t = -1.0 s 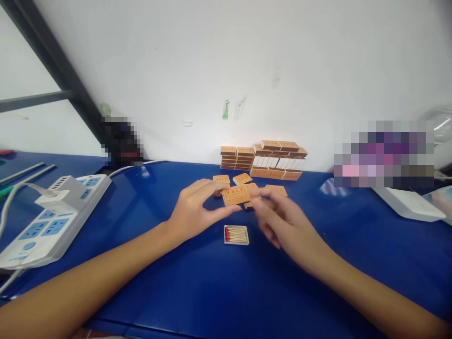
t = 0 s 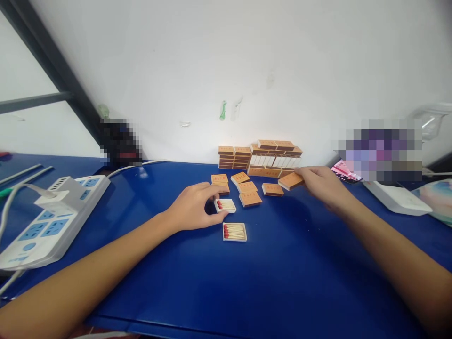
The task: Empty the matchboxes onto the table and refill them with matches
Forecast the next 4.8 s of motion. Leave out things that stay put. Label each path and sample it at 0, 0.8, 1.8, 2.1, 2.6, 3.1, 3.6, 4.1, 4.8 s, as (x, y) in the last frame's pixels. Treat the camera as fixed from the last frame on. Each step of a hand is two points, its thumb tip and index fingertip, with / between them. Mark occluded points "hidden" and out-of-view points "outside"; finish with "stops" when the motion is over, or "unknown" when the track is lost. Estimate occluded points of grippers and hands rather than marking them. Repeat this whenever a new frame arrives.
white tray of matches: (225, 205) (220, 209) (220, 215) stops
orange matchbox sleeve: (250, 199) (251, 200) (228, 190) (225, 198) (232, 207) (258, 192) (275, 182) stops
white tray of matches: hidden hidden hidden hidden (216, 212) (219, 197) (215, 202) stops
left hand: (225, 212)/(231, 193) (227, 216)/(221, 208) (233, 202)/(231, 186) (239, 208)/(235, 188) (244, 221)/(241, 194) (227, 205)/(225, 191) (216, 192)/(215, 185) (211, 192)/(208, 187) (213, 194)/(210, 185)
right hand: (292, 171)/(299, 185) (253, 208)/(253, 197) (255, 190)/(260, 181) (255, 190)/(255, 185) (245, 199)/(250, 215) unknown

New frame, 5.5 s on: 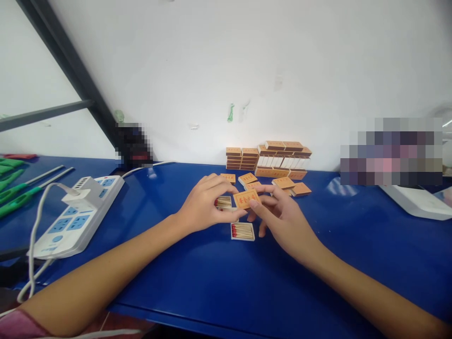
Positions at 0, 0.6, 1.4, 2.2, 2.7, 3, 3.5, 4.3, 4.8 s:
orange matchbox sleeve: (245, 199) (242, 191) (248, 192) (262, 188) (265, 223) stops
white tray of matches: hidden hidden (235, 194) (224, 180) (198, 182) hidden hidden (194, 184) (194, 184)
orange matchbox sleeve: (228, 178) (228, 178) (228, 178) (228, 178) (228, 178) (228, 178) (224, 174) (257, 189) (276, 204)
white tray of matches: hidden hidden hidden hidden hidden hidden hidden (240, 192) (219, 178)
left hand: (245, 211)/(238, 196) (241, 200)/(238, 188) (244, 205)/(241, 181) (230, 189)/(224, 175) (208, 185)/(203, 179) (223, 186)/(223, 174) (222, 179)/(223, 166) (247, 202)/(249, 178) (219, 185)/(219, 173)
right hand: (249, 199)/(253, 191) (260, 189)/(262, 188) (257, 194)/(256, 190) (269, 183)/(275, 201) (274, 192)/(283, 198) (273, 189)/(278, 194) (264, 187)/(268, 190) (261, 184)/(265, 198) (277, 202)/(294, 209)

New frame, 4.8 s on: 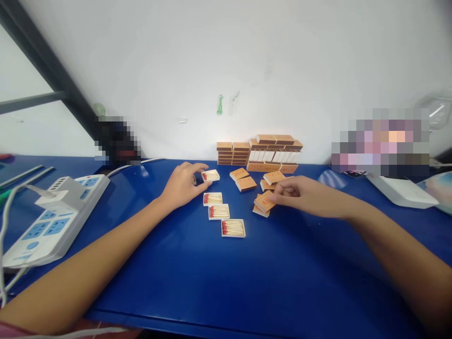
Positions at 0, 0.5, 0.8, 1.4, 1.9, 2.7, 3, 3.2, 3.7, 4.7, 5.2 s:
orange matchbox sleeve: (266, 201) (252, 209) stops
orange matchbox sleeve: (246, 184) (246, 184) (243, 181) (230, 187) (235, 191) (250, 186) stops
white tray of matches: hidden hidden hidden hidden (218, 199) (212, 186) stops
orange matchbox sleeve: (239, 174) (239, 174) (239, 174) (239, 174) (239, 174) (239, 174) (238, 176) (235, 173) (221, 176) (229, 189) (294, 153)
white tray of matches: hidden hidden hidden hidden hidden hidden hidden hidden hidden (218, 195) (209, 171)
left hand: (211, 182)/(210, 169) (210, 180)/(212, 173) (222, 190)/(220, 177) (231, 197)/(227, 184) (239, 204)/(233, 186) (214, 190)/(213, 181) (216, 188)/(213, 184) (218, 188)/(216, 177) (224, 187)/(219, 175) (236, 203)/(233, 186) (212, 178)/(209, 164)
right hand: (268, 197)/(286, 204) (250, 189)/(250, 182) (245, 191)/(248, 181) (247, 176)/(250, 176) (241, 182)/(242, 191) (258, 180)/(268, 187) (242, 178)/(233, 171) (238, 178)/(232, 170) (240, 170)/(244, 148) (235, 185)/(239, 197) (307, 148)/(309, 165)

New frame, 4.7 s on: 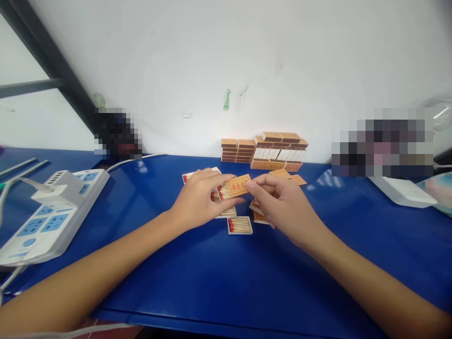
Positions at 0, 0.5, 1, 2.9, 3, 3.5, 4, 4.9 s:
orange matchbox sleeve: (240, 186) (304, 150) (297, 174) stops
white tray of matches: (225, 192) (214, 167) (202, 181) hidden hidden hidden hidden hidden
orange matchbox sleeve: hidden hidden hidden hidden (295, 187) (258, 204) (249, 194) (244, 184)
left hand: (244, 200)/(240, 183) (218, 175)/(214, 161) (204, 190)/(198, 184) (241, 208)/(238, 201) (241, 207)/(238, 201) (252, 220)/(250, 193) (247, 208)/(244, 190) (245, 197)/(241, 180)
right hand: (244, 182)/(246, 194) (313, 147)/(315, 163) (294, 161)/(302, 163) unknown

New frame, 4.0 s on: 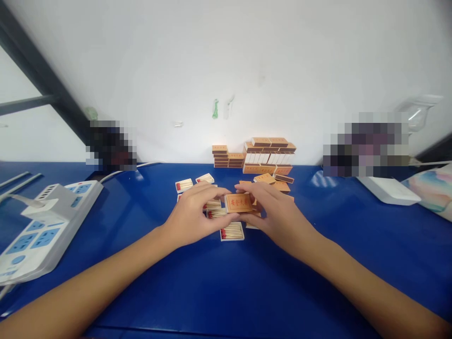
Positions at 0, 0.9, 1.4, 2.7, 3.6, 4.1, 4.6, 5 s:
orange matchbox sleeve: (284, 178) (284, 178) (284, 178) (284, 178) (284, 175) (281, 175) (306, 166) (297, 162)
orange matchbox sleeve: (239, 202) (232, 191) (251, 178) (294, 168) stops
white tray of matches: hidden (215, 198) (226, 191) (217, 188) (228, 182) stops
left hand: (236, 215)/(233, 197) (233, 205)/(229, 188) (231, 202)/(224, 183) (219, 195)/(214, 182) (226, 194)/(222, 184) (216, 198)/(218, 192) (216, 199)/(220, 190) (217, 198)/(222, 191)
right hand: (236, 214)/(234, 193) (251, 184)/(249, 192) (263, 172)/(266, 187) (296, 169)/(301, 173) (281, 180)/(289, 181) (276, 178)/(290, 185) (310, 161)/(319, 175) (297, 165)/(304, 172)

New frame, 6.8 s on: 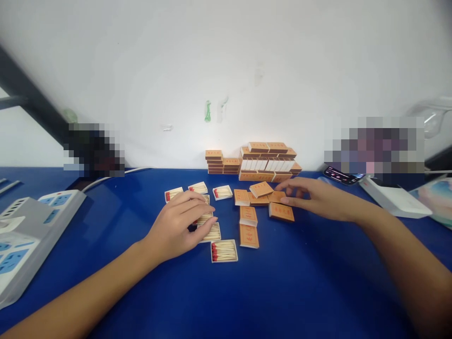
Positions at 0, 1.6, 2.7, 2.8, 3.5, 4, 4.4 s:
orange matchbox sleeve: (278, 197) (299, 163) stops
closed orange matchbox: (281, 212) (281, 212) (278, 215) (278, 213) (312, 180) (311, 181) (237, 223)
left hand: (212, 219)/(217, 213) (213, 220)/(217, 216) (212, 220)/(215, 219) (213, 220)/(216, 219) (213, 221)/(217, 220) (212, 221)/(215, 220) (228, 241)/(226, 210)
right hand: (278, 198)/(275, 192) (297, 171)/(300, 161) (275, 214)/(282, 211) (274, 220)/(279, 211) (316, 184)/(315, 182) (309, 182)/(314, 181) (247, 230)/(236, 210)

